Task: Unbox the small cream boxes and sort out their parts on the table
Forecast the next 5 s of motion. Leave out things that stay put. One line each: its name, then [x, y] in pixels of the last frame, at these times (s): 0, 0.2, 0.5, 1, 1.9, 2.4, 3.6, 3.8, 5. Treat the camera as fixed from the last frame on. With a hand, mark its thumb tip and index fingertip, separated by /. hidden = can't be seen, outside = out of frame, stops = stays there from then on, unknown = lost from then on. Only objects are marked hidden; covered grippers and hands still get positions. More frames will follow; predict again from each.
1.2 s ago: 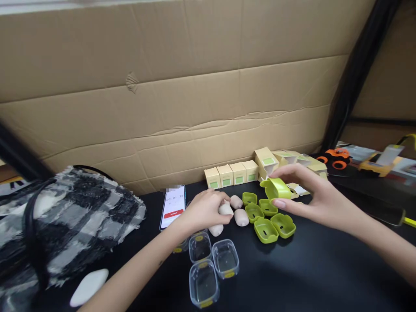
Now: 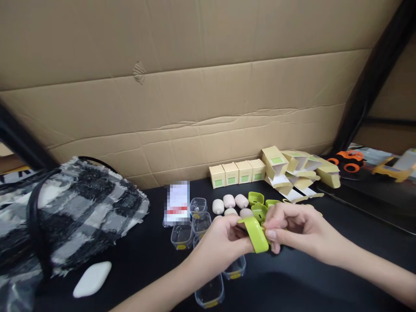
green plastic lid: [255, 234] [256, 235] [266, 252] [284, 186] [272, 187] [265, 194] stops
yellow ring handle: [263, 226] [259, 223] [254, 219] [244, 211] [247, 215] [253, 224] hidden hidden hidden
small cream box: [217, 176] [217, 176] [217, 176] [217, 176] [217, 176] [217, 176] [217, 176] [217, 177] [242, 216]
left hand: [278, 249]/[271, 242] [277, 248]/[264, 239] [264, 256]/[264, 251] [246, 216]/[234, 219] [251, 221]/[238, 225] [253, 230]/[246, 231] [214, 197]/[214, 197] [220, 209]/[220, 209] [238, 227]/[243, 190]
right hand: [266, 234]/[273, 237] [265, 239]/[275, 244] [270, 272]/[245, 237] [284, 197]/[293, 201] [265, 189]/[271, 193] [262, 212]/[257, 201] [236, 177]/[233, 171] [214, 175]/[211, 167] [256, 222]/[253, 209]

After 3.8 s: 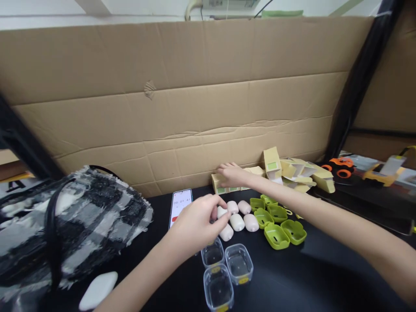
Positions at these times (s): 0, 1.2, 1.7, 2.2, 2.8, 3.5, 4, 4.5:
small cream box: [220, 184] [247, 216] [239, 210] [243, 210] [239, 206] [216, 187] [229, 193] [246, 207]
green plastic lid: hidden hidden hidden hidden [255, 208] [264, 233] [273, 257] [273, 257]
clear plastic container: hidden hidden hidden hidden [245, 211] [256, 240] [268, 270] [268, 271]
yellow ring handle: hidden hidden hidden hidden [266, 205] [269, 227] [273, 247] [274, 251]
left hand: [228, 212]/[227, 213] [245, 230]/[249, 194] [231, 221]/[239, 191] [239, 226]/[246, 213] [236, 219]/[241, 209] [216, 199]/[207, 180] [226, 191]/[208, 184] [241, 200]/[235, 201]
right hand: [217, 181]/[214, 174] [261, 224]/[258, 211] [279, 246]/[283, 233] [261, 235]/[251, 231] [265, 210]/[263, 209] unknown

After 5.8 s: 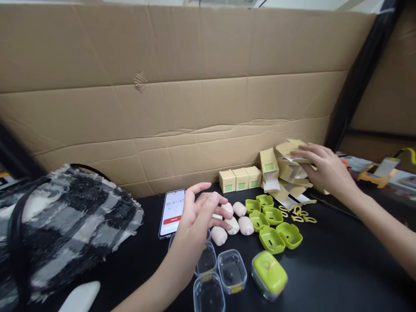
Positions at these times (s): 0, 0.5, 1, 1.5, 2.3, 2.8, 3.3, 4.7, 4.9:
small cream box: [292, 152] [295, 161] stops
green plastic lid: [270, 270] [270, 270] [272, 266] [268, 230] [284, 224] [275, 244] [257, 236] [288, 206] [287, 214]
clear plastic container: [265, 287] [265, 287] [272, 286] [259, 261] [172, 288] [176, 285] [180, 281] stops
white rounded puff: hidden hidden hidden [264, 243] [277, 236] [262, 255] [242, 241] [227, 222] [242, 228]
yellow ring handle: [270, 264] [270, 264] [272, 254] [272, 214] [287, 206] [283, 226] [266, 226] [289, 206] [288, 213]
left hand: [218, 190]/[210, 186] [233, 212]/[231, 203] outside/[258, 224] [275, 286]/[262, 224] [172, 298]/[170, 269] [217, 235]/[216, 237] [265, 251]/[251, 241] [237, 236]/[231, 215] [245, 241]/[245, 228]
right hand: [302, 159]/[290, 154] [291, 180]/[281, 173] [271, 258]/[271, 265] [272, 211]/[269, 220] [286, 207]/[278, 212] [278, 225]/[276, 233] [267, 268]/[257, 226] [284, 222]/[291, 193] [280, 232]/[285, 198]

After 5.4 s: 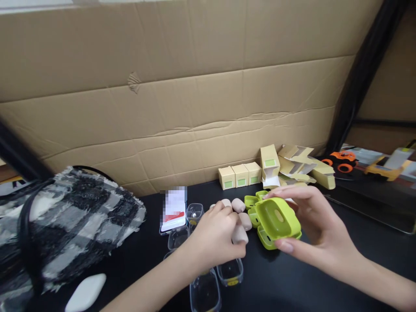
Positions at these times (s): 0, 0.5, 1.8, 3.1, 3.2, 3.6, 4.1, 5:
green plastic lid: [278, 218] [264, 224] [242, 240] [284, 260] [285, 258] [281, 265] stops
yellow ring handle: [278, 216] [278, 216] [255, 237] [226, 216] [228, 218] [236, 233] [247, 248] hidden
left hand: [241, 244]/[241, 234] [248, 236]/[247, 240] [250, 250]/[247, 246] [219, 223]/[218, 224] [221, 225]/[220, 226] [231, 245]/[231, 244] [240, 261]/[243, 260] [236, 259]/[241, 242]
right hand: [271, 236]/[277, 199] [261, 244]/[263, 208] [253, 243]/[253, 240] [293, 277]/[301, 277] [291, 275]/[300, 277] [292, 275]/[286, 237] [271, 252]/[266, 240] [269, 189]/[268, 190]

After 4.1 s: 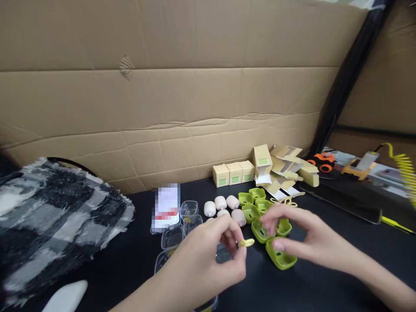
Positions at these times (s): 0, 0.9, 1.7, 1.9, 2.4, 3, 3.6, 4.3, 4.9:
small cream box: [221, 176] [221, 176] [222, 178] [231, 197] [232, 202] [226, 224] [221, 213] [235, 215] [196, 189]
left hand: [239, 256]/[243, 255] [238, 254]/[243, 237] outside unknown
right hand: [269, 246]/[264, 234] [263, 187]/[262, 188] [223, 184]/[221, 166] [233, 205]/[230, 179] [237, 212]/[232, 185] [237, 231]/[230, 205] [249, 219]/[242, 217] [241, 223]/[240, 227] [256, 224]/[258, 229]

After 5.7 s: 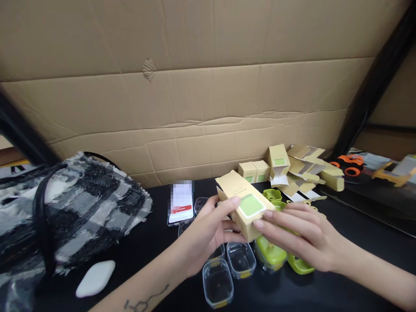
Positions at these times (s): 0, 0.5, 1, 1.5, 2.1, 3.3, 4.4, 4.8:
small cream box: [246, 208] [252, 209] [249, 207] [246, 202] [256, 223] [303, 147] [304, 151] [304, 151]
green plastic lid with yellow ring and puff: [272, 251] [272, 251] [272, 251] [272, 251] [272, 251] [272, 251] [266, 239] [287, 217]
clear plastic container: [267, 265] [267, 265] [267, 265] [267, 265] [267, 265] [267, 265] [257, 254] [217, 236]
left hand: [239, 196]/[241, 194] [243, 198]/[242, 196] [238, 194]/[240, 193] [234, 191]/[238, 193] [242, 202]/[236, 195] [237, 194]/[240, 191] [276, 263]/[253, 205] [225, 248]/[226, 203]
right hand: [276, 231]/[254, 230] [273, 229]/[263, 223] [276, 226]/[269, 233] unknown

